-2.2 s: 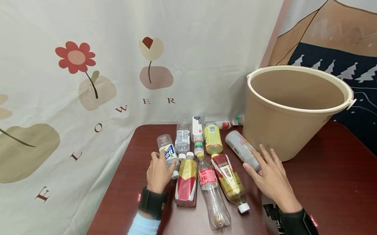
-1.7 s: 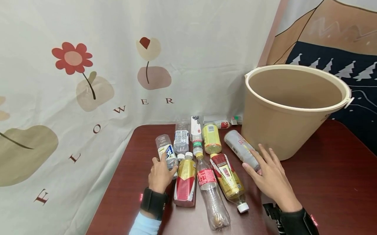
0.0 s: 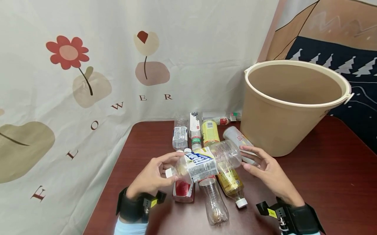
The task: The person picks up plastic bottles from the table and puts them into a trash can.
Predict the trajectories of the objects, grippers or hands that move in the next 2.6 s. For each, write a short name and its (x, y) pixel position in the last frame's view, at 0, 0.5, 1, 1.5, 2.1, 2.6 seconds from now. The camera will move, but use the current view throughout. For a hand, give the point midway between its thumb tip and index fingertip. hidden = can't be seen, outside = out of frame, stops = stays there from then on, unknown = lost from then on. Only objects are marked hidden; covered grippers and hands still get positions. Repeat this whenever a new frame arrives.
clear bottle with blue, yellow and white label: (205, 163) (212, 172) (215, 169) (235, 152) (287, 91) (302, 57)
left hand: (182, 168) (188, 174) (189, 168) (183, 160) (178, 163) (186, 161)
right hand: (246, 156) (245, 166) (248, 164) (270, 147) (333, 71) (329, 29)

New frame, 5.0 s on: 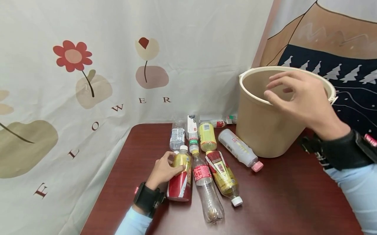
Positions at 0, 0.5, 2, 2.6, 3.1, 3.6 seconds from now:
red and gold tea bottle: (180, 175) (191, 169) (205, 171) (225, 144) (269, 93) (286, 68)
left hand: (181, 163) (194, 162) (207, 175) (174, 153) (175, 153) (178, 152)
right hand: (270, 91) (238, 138) (225, 169) (254, 142) (304, 79) (319, 42)

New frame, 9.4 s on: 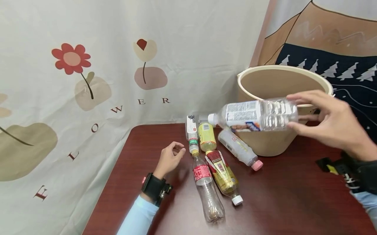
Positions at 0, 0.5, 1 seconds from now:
clear water bottle with white and blue label: (254, 116) (291, 70) (295, 71)
left hand: (185, 149) (191, 154) (197, 160)
right hand: (291, 113) (328, 50) (309, 53)

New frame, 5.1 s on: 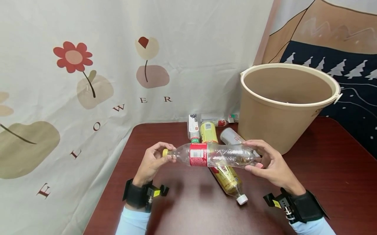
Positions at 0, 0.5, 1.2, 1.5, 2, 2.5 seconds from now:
clear cola bottle with red label and yellow cap: (211, 155) (213, 156) (216, 152) (232, 136) (265, 101) (292, 65)
left hand: (173, 155) (174, 155) (176, 148) (178, 143) (188, 148) (192, 151)
right hand: (248, 156) (248, 159) (255, 152) (271, 136) (303, 92) (332, 45)

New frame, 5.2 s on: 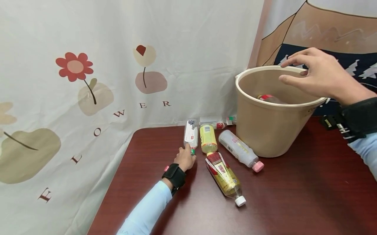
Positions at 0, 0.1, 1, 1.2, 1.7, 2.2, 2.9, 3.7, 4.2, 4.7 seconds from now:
clear bottle with white label and green neck band: (191, 135) (191, 135) (187, 135) (194, 139) (207, 155) (215, 165) (220, 166) (231, 160) (273, 107) (304, 63)
left hand: (194, 153) (191, 153) (165, 148) (167, 151) (173, 159) (182, 165) (186, 166) (193, 159) (198, 157) (213, 163)
right hand: (289, 72) (286, 74) (264, 110) (256, 123) (244, 152) (242, 164) (247, 165) (259, 157) (310, 99) (338, 47)

